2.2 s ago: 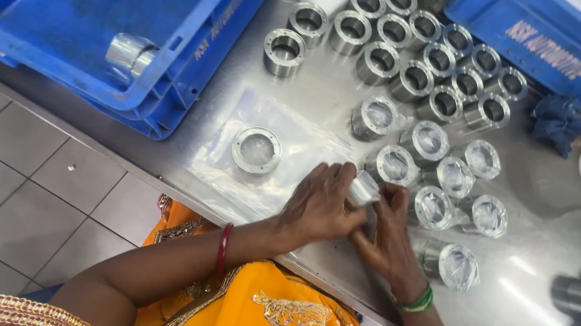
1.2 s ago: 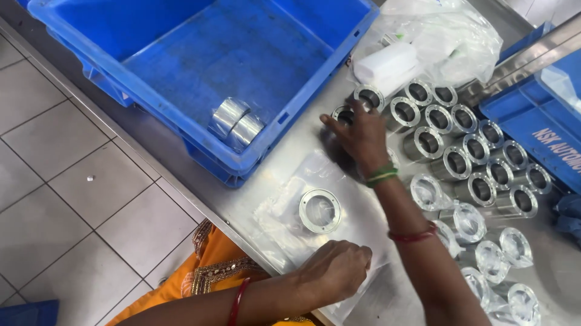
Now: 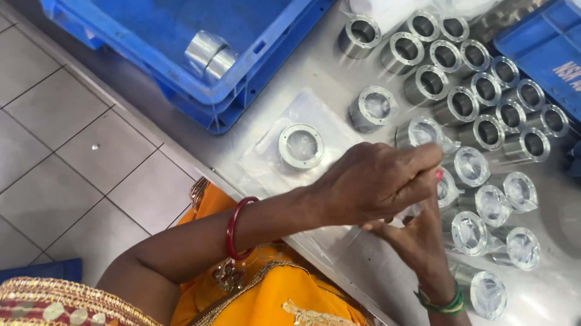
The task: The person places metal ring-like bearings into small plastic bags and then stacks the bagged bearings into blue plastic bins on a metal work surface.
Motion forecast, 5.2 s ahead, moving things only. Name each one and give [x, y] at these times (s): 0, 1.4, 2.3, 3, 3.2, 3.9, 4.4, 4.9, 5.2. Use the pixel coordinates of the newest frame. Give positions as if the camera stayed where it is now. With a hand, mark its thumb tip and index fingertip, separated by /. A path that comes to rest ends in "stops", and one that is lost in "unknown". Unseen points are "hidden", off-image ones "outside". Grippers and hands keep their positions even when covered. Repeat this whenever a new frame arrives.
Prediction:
metal ring bearing: [399, 214] [387, 76] [318, 77] stops
metal ring bearing: [360, 37] [360, 37] [369, 41] [366, 189] [383, 197] [385, 199] [399, 188] [351, 53] [350, 61]
metal ring bearing: [402, 53] [402, 53] [402, 53] [402, 53] [402, 53] [402, 53] [402, 53] [402, 53] [397, 35]
left hand: [433, 173]/[415, 177] [356, 229]/[376, 196] [347, 205]/[338, 201] [358, 178]/[347, 171] [396, 171]/[388, 165] [371, 205]/[374, 185] [361, 232]/[362, 190] [346, 202]/[344, 203] [352, 219]/[343, 209]
right hand: [367, 214]/[393, 176] [384, 60]/[389, 54] [349, 35]/[369, 23] [371, 164]/[377, 169] [364, 204]/[384, 175] [384, 227]/[379, 210] [396, 180]/[418, 160] [359, 32]/[362, 31] [373, 42]/[419, 18]

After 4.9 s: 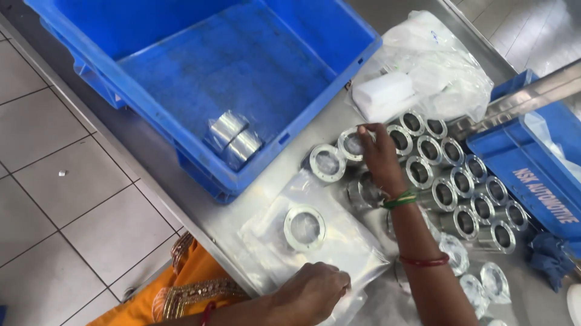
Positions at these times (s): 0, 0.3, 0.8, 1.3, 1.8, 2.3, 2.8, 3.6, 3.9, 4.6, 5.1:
metal ring bearing: [398, 141] [395, 138] [419, 171] [367, 282] [371, 295] [381, 312] outside outside outside outside outside
bagged metal bearing: [405, 222] [405, 222] [405, 222] [405, 222] [405, 222] [405, 222] [405, 222] [405, 222] [405, 222] [432, 306] outside
bagged metal bearing: [426, 281] [426, 281] [426, 281] [426, 281] [426, 281] [426, 281] [426, 281] [422, 298] [441, 279] [438, 304] outside
left hand: [343, 292]/[340, 292] [349, 313]/[339, 300] [353, 284]/[345, 281] [363, 271]/[350, 262] [383, 317]/[388, 286] [374, 311]/[378, 279] outside/[409, 305] outside/[436, 273] [427, 309]/[453, 256] [418, 325]/[454, 294] outside
right hand: [363, 130]/[365, 128] [372, 136]/[412, 125] [420, 165]/[422, 150] [373, 265]/[368, 262] [384, 307]/[389, 287] outside/[371, 305] outside outside/[423, 323] outside outside outside

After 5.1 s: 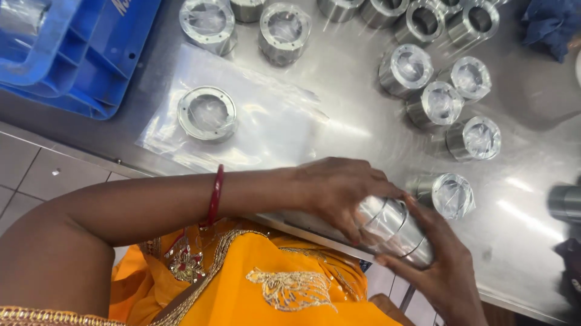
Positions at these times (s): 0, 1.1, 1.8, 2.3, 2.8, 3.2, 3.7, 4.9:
metal ring bearing: [283, 32] hidden hidden [258, 39] outside outside outside hidden
left hand: [357, 252]/[405, 200] outside outside outside [88, 41]/[85, 9] [265, 11]/outside outside outside
right hand: [378, 262]/[406, 198] outside outside [234, 77]/[249, 6] [209, 14]/outside [233, 19]/outside [207, 29]/outside outside

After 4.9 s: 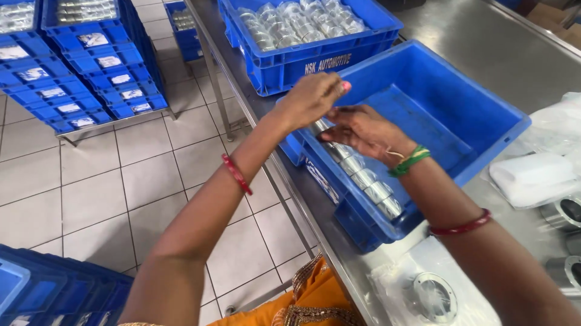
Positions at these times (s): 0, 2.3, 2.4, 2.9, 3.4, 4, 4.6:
metal ring bearing: [466, 238] [466, 238] [466, 238] [463, 243] [526, 314] outside hidden
left hand: [347, 84]/[337, 89] [410, 228]/[409, 222] [453, 247]/[450, 240] [464, 269]/[468, 226] outside outside outside
right hand: [334, 115]/[327, 112] outside outside outside outside outside outside

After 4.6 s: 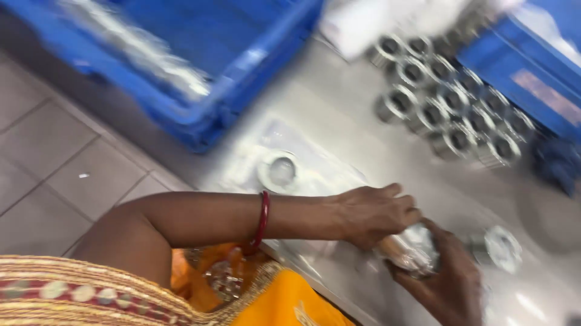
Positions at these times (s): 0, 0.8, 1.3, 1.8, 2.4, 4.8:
bagged metal bearing: [497, 248] [497, 248] [497, 248] [497, 248] [495, 233] hidden
bagged metal bearing: hidden hidden hidden [470, 278] [522, 235] hidden
left hand: [375, 234]/[410, 213] [174, 65]/[219, 30] [214, 79]/[239, 46] [301, 121]/[309, 103] [402, 216]/[404, 213] [236, 34]/[225, 58]
right hand: [394, 267]/[425, 220] [200, 54]/[220, 24] [336, 43]/[342, 37] [453, 273]/[481, 264] [473, 244]/[531, 210] [446, 208]/[444, 202]

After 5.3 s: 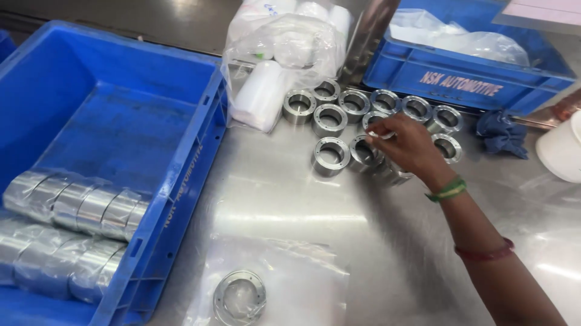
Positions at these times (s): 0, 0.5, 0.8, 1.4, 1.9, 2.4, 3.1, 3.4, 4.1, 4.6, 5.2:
metal ring bearing: [331, 156] [331, 156] [331, 156] [331, 156] [331, 156] [331, 156] [331, 156] [331, 156] [331, 156] [371, 257] [343, 310]
metal ring bearing: [299, 106] [299, 106] [298, 120] [391, 240] [398, 248] [336, 320] [340, 322] [340, 285] [338, 266] [323, 207] [323, 207]
metal ring bearing: [325, 91] [327, 92] [323, 101] [379, 166] [452, 250] stops
right hand: [369, 141]/[370, 132] [299, 108]/[299, 89] [312, 121]/[304, 102] [395, 204]/[389, 184] [372, 265]/[406, 219] [334, 316]/[334, 271] outside/[360, 299] [357, 322]/[347, 310] [326, 254]/[331, 231] [355, 281]/[361, 231] outside/[341, 273]

